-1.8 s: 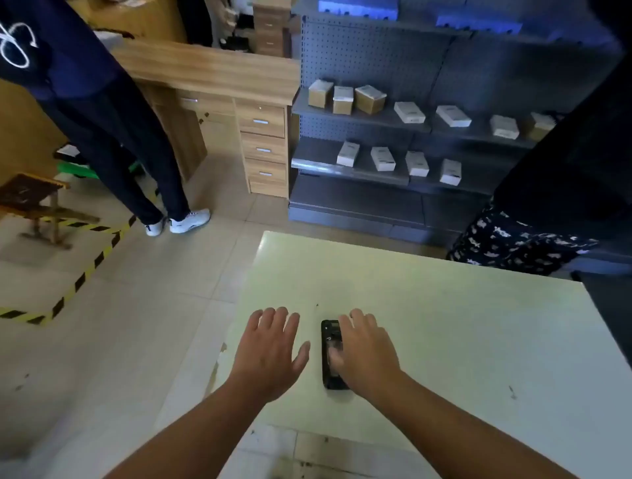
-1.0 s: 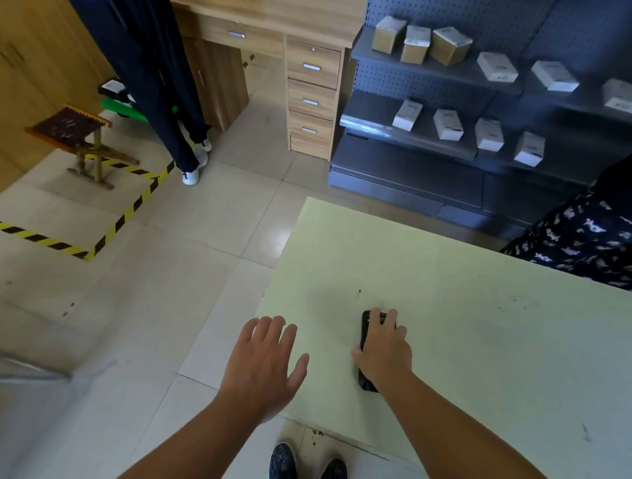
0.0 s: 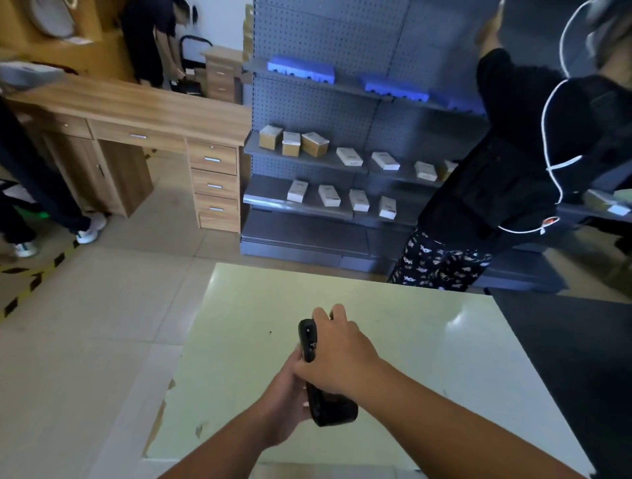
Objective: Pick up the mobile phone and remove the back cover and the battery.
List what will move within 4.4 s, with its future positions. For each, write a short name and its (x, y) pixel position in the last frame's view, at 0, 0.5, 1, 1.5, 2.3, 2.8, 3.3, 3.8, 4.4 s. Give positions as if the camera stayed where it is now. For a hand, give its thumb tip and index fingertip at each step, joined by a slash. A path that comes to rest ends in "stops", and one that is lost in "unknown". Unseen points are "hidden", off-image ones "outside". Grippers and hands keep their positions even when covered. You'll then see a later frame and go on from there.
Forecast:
black rugged mobile phone: (324, 373) (311, 393) (309, 401) (305, 412) (308, 392) (310, 380) (307, 358) (297, 355) (292, 357)
mottled brown back cover: hidden (312, 397) (310, 406) (306, 415) (308, 400) (309, 385) (310, 366) (303, 362) (307, 354)
left hand: (316, 343)/(336, 344) (300, 342)/(339, 374) (303, 350)/(344, 380) (302, 357)/(341, 390) (296, 346)/(335, 368) (290, 341)/(328, 360) (290, 323)/(322, 332) (274, 322)/(311, 329) (273, 322)/(313, 331)
right hand: (296, 357)/(314, 329) (335, 363)/(321, 351) (327, 368)/(323, 348) (322, 368)/(317, 351) (294, 352)/(299, 340) (315, 351)/(306, 357) (312, 339)/(303, 335) (306, 327)/(305, 324) (287, 357)/(305, 329)

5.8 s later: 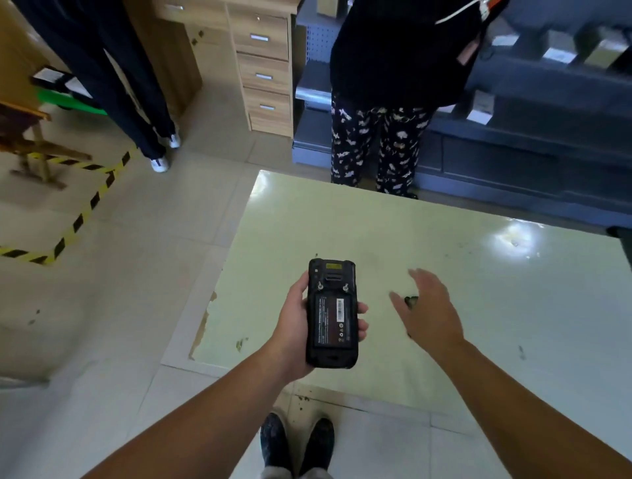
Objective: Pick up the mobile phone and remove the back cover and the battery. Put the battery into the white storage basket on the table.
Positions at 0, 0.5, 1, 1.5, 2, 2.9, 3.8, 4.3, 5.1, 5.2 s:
black rugged mobile phone: (332, 314) (339, 323) (345, 323) (350, 320) (330, 311) (321, 303) stops
flat black phone battery: (333, 320) (337, 329) (342, 333) (357, 330) (379, 319) (428, 315) outside outside outside outside
left hand: (313, 273)/(356, 294) (313, 277)/(357, 300) (313, 281)/(364, 295) (326, 274)/(370, 288) (326, 280)/(318, 281) (361, 335)/(356, 314) outside outside outside outside
right hand: (393, 293)/(410, 273) (337, 363)/(337, 301) (360, 343)/(347, 309) (335, 352)/(351, 308) (365, 337)/(377, 306) (418, 330)/(427, 301) outside outside outside outside

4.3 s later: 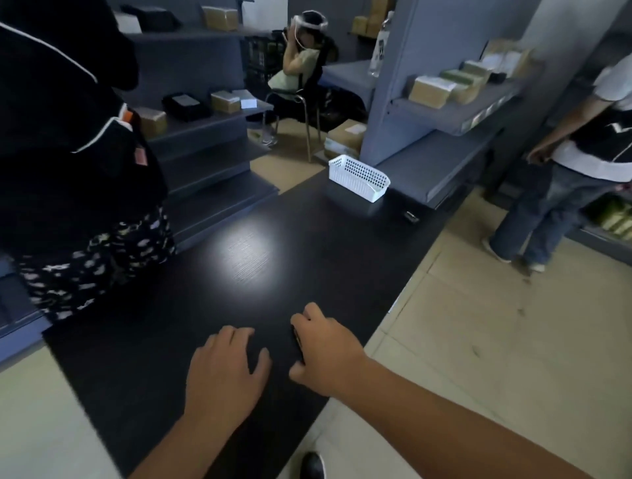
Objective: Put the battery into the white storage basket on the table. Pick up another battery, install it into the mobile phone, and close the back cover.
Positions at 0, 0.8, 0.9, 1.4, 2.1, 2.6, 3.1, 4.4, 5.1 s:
flat black phone battery: (298, 343) (414, 198) (419, 192) (403, 178) (365, 186) (369, 186) (369, 186) hidden hidden
black battery with reddish label: (411, 217) (411, 217) (411, 217) (411, 217) (411, 217) (411, 217) (408, 206) (234, 377) outside
left hand: (267, 351)/(254, 333) (397, 203)/(380, 200) (402, 196)/(386, 193) (387, 176)/(374, 175) (371, 186)/(359, 188) (373, 190)/(360, 193) (387, 197)/(370, 198) (201, 427)/(152, 439) outside
right hand: (295, 363)/(299, 332) (416, 206)/(409, 191) (420, 200)/(413, 186) (405, 182)/(397, 174) (367, 188)/(362, 184) (413, 214)/(393, 205) (409, 208)/(390, 203) (240, 391)/(207, 385) outside

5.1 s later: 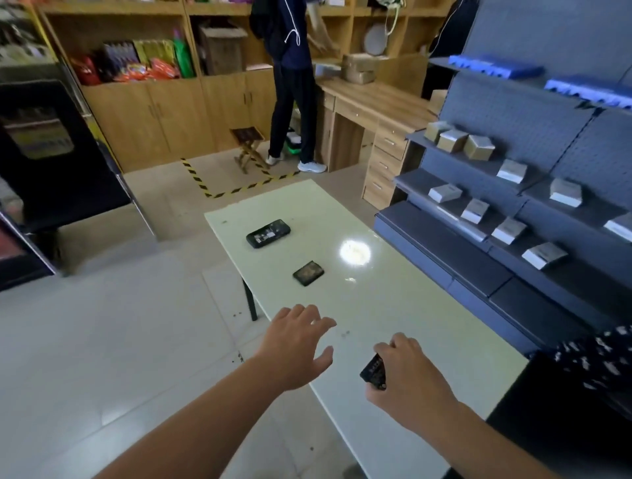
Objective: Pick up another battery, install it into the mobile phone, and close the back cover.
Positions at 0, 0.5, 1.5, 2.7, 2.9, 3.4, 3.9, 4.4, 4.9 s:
black rugged mobile phone: (268, 233) (268, 233) (275, 234) (274, 214) (274, 213) (272, 207) (277, 198) (275, 203) (273, 217)
black battery with reddish label: (375, 372) (299, 269) (283, 232) (264, 206) (264, 206) (265, 196) (267, 183) (272, 202) (269, 216)
left hand: (333, 344)/(333, 318) (271, 245)/(278, 235) (278, 239)/(269, 227) (278, 195)/(289, 213) (276, 194)/(288, 211) (275, 188)/(286, 205) (282, 181)/(291, 198) (280, 184)/(290, 205) (279, 201)/(288, 217)
right hand: (367, 379)/(371, 355) (293, 268)/(302, 259) (276, 232)/(288, 229) (259, 212)/(270, 201) (259, 212)/(272, 200) (258, 200)/(270, 195) (265, 184)/(274, 180) (261, 193)/(294, 182) (292, 261)/(318, 263)

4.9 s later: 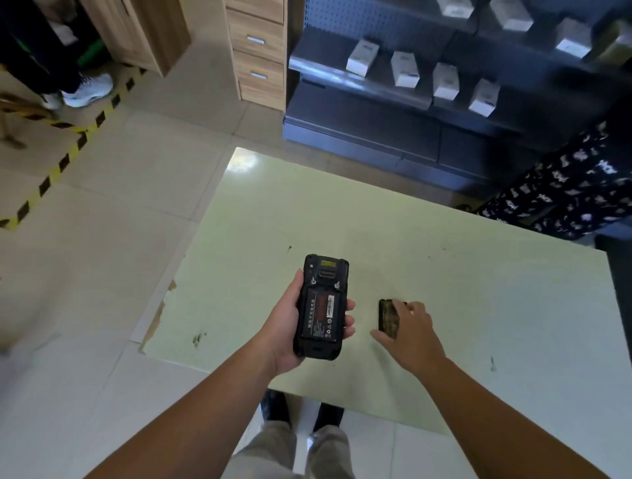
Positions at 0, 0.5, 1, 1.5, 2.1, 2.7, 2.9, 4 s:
black rugged mobile phone: (322, 307) (327, 305) (331, 288) (332, 281) (346, 293) (348, 294) (349, 293) (359, 300)
mottled brown back cover: (390, 318) (389, 318) (374, 271) (352, 303) (355, 313) (360, 313) (367, 317) (365, 318)
black battery with reddish label: (322, 314) (327, 313) (332, 297) hidden hidden hidden hidden hidden
left hand: (307, 270)/(352, 293) (309, 270)/(356, 292) (300, 256)/(352, 265) (306, 247)/(352, 256) (316, 252)/(369, 271) (321, 249)/(376, 274) (325, 247)/(376, 270) (338, 250)/(386, 276)
right hand: (371, 328)/(394, 301) (380, 326)/(396, 300) (348, 284)/(369, 241) (326, 313)/(343, 260) (339, 326)/(349, 261) (337, 333)/(356, 263) (339, 337)/(365, 268) (348, 309)/(369, 268)

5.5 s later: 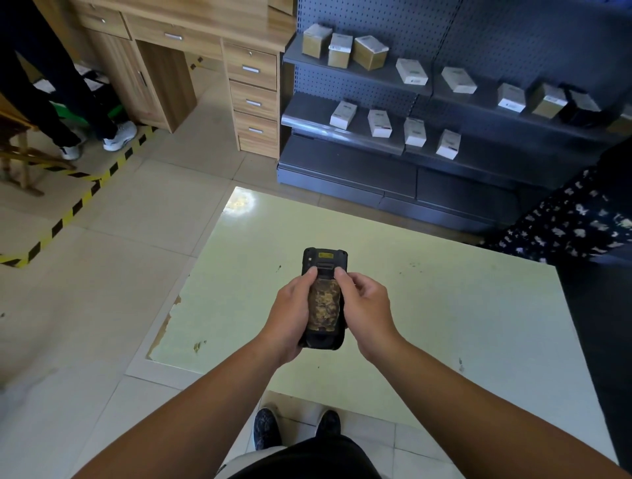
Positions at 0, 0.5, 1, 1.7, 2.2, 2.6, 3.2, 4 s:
black rugged mobile phone: (324, 298) (324, 298) (327, 297) (335, 272) (341, 268) (340, 273) (336, 287) (332, 300)
mottled brown back cover: (324, 304) (325, 304) (327, 302) (335, 273) (341, 272) (340, 279) (336, 294) hidden
left hand: (315, 268)/(333, 277) (311, 274)/(328, 283) (311, 274)/(337, 284) (324, 240)/(349, 253) (337, 241)/(348, 249) (328, 242)/(350, 256) (322, 261)/(344, 278) (307, 249)/(350, 279)
right hand: (339, 269)/(327, 282) (341, 277)/(333, 292) (345, 277)/(328, 280) (348, 247)/(338, 259) (356, 247)/(339, 245) (355, 250)/(340, 250) (351, 264)/(339, 277) (311, 301)/(329, 256)

